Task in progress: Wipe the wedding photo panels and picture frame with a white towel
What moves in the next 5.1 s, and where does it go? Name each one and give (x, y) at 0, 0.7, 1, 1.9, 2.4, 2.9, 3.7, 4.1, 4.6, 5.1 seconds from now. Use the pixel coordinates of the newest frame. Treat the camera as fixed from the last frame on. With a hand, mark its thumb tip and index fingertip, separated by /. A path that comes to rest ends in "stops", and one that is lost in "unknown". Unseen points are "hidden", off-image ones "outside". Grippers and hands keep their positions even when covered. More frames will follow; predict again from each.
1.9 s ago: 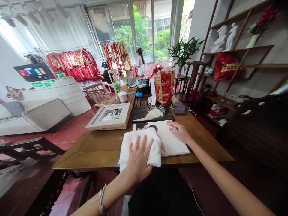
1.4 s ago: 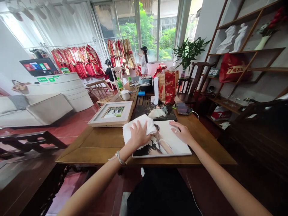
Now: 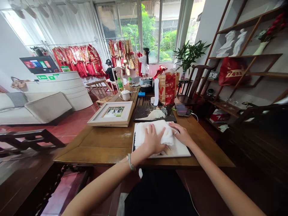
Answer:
white towel: (154, 133) (167, 153) (145, 138) (96, 144) stops
white wedding photo panel with yellow stand: (160, 139) (160, 139) (160, 139) (160, 139) (160, 139) (159, 136) (174, 124) (160, 137) stops
left hand: (167, 145)/(165, 128) (186, 173)/(178, 144) (153, 148)/(155, 133) (130, 148)/(131, 137) (129, 135)/(131, 133) (125, 130)/(127, 124) (144, 133)/(145, 130) (136, 130)/(136, 132) (143, 140)/(135, 133) (144, 143)/(137, 132)
right hand: (172, 130)/(167, 126) (174, 129)/(168, 126) (174, 129)/(167, 125) (173, 129)/(168, 125) (154, 162)/(150, 141) (158, 149)/(145, 137) (195, 127)/(198, 119) (186, 138)/(188, 130) (179, 142)/(180, 136) (177, 142)/(180, 135)

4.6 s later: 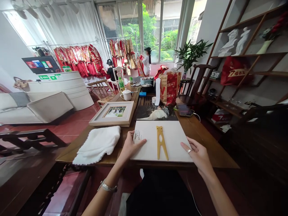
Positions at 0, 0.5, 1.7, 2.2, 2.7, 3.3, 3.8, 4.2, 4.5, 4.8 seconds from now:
white towel: (98, 145) (98, 145) (98, 145) (98, 145) (104, 140) (141, 133) (142, 126) (144, 148) (144, 126) (140, 145)
left hand: (146, 140)/(137, 133) (146, 143)/(139, 132) (145, 142)/(137, 133) (145, 142)/(137, 130) (100, 151)/(105, 138) (145, 140)/(149, 132) (150, 134)/(153, 121) (151, 160)/(159, 139) (154, 133)/(154, 120) (148, 153)/(155, 136)
right hand: (182, 143)/(183, 136) (180, 142)/(183, 136) (179, 138)/(182, 139) (179, 137)/(182, 139) (172, 132)/(170, 127) (172, 133)/(170, 129) (170, 135)/(169, 127) stops

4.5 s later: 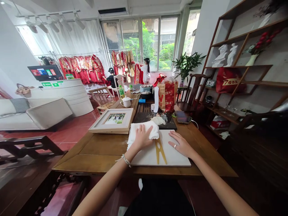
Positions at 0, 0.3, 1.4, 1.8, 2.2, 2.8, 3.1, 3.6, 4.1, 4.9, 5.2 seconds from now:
white towel: (143, 133) (139, 152) (145, 137) (155, 163) (153, 135) (160, 140) (165, 153) (161, 137) (169, 161) (160, 143) (160, 149)
left hand: (152, 140)/(153, 127) (146, 161)/(154, 143) (156, 145)/(155, 131) (167, 183)/(169, 152) (165, 143)/(162, 129) (175, 150)/(169, 134) (182, 168)/(177, 146) (173, 147)/(170, 134) (190, 178)/(181, 152) (175, 153)/(170, 138) (177, 161)/(173, 142)
right hand: (169, 142)/(168, 134) (169, 142)/(167, 134) (169, 142)/(168, 134) (171, 139)/(168, 134) (171, 140)/(167, 134) (174, 139)/(169, 133) (174, 138)/(169, 134) (174, 139)/(169, 133) (173, 136)/(170, 131) stops

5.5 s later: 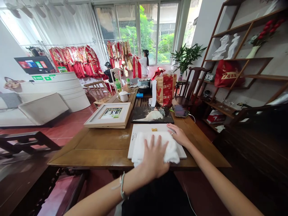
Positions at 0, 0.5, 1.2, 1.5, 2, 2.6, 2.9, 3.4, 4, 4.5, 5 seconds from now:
white towel: (155, 148) (139, 148) (136, 131) (134, 155) (135, 134) (139, 129) (144, 148) (142, 128) (141, 132) (153, 130) (147, 142)
left hand: (169, 160)/(167, 141) (148, 159)/(153, 141) (142, 137)/(143, 129) (137, 165)/(145, 147) (142, 140)/(144, 129) (150, 134)/(146, 123) (155, 159)/(155, 138) (151, 133)/(151, 124) (149, 138)/(148, 129) (164, 142)/(163, 129) (158, 149)/(157, 136)

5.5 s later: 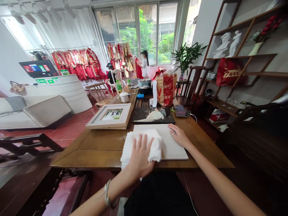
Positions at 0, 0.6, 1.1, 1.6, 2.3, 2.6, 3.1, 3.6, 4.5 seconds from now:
white towel: (141, 148) (156, 130) (168, 159) (158, 136) (148, 130) (138, 142) (136, 131) (137, 147) (140, 146)
left hand: (154, 159)/(153, 139) (170, 139)/(165, 125) (187, 180)/(177, 149) (172, 148)/(166, 131) (159, 129)/(157, 128) (148, 147)/(151, 135) (148, 131)/(146, 125) (146, 153)/(149, 140) (149, 147)/(152, 137)

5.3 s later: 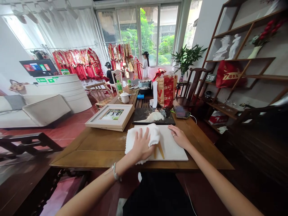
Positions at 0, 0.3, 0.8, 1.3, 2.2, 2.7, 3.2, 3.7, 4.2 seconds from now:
white towel: (142, 140) (149, 139) (153, 133) (170, 162) (161, 154) (153, 138) (151, 137) (138, 132) (138, 137)
left hand: (154, 145)/(153, 133) (162, 148)/(160, 132) (166, 145)/(164, 129) (190, 180)/(180, 150) (175, 173)/(177, 148) (163, 151)/(167, 135) (161, 148)/(164, 135) (148, 141)/(151, 131) (148, 144)/(150, 133)

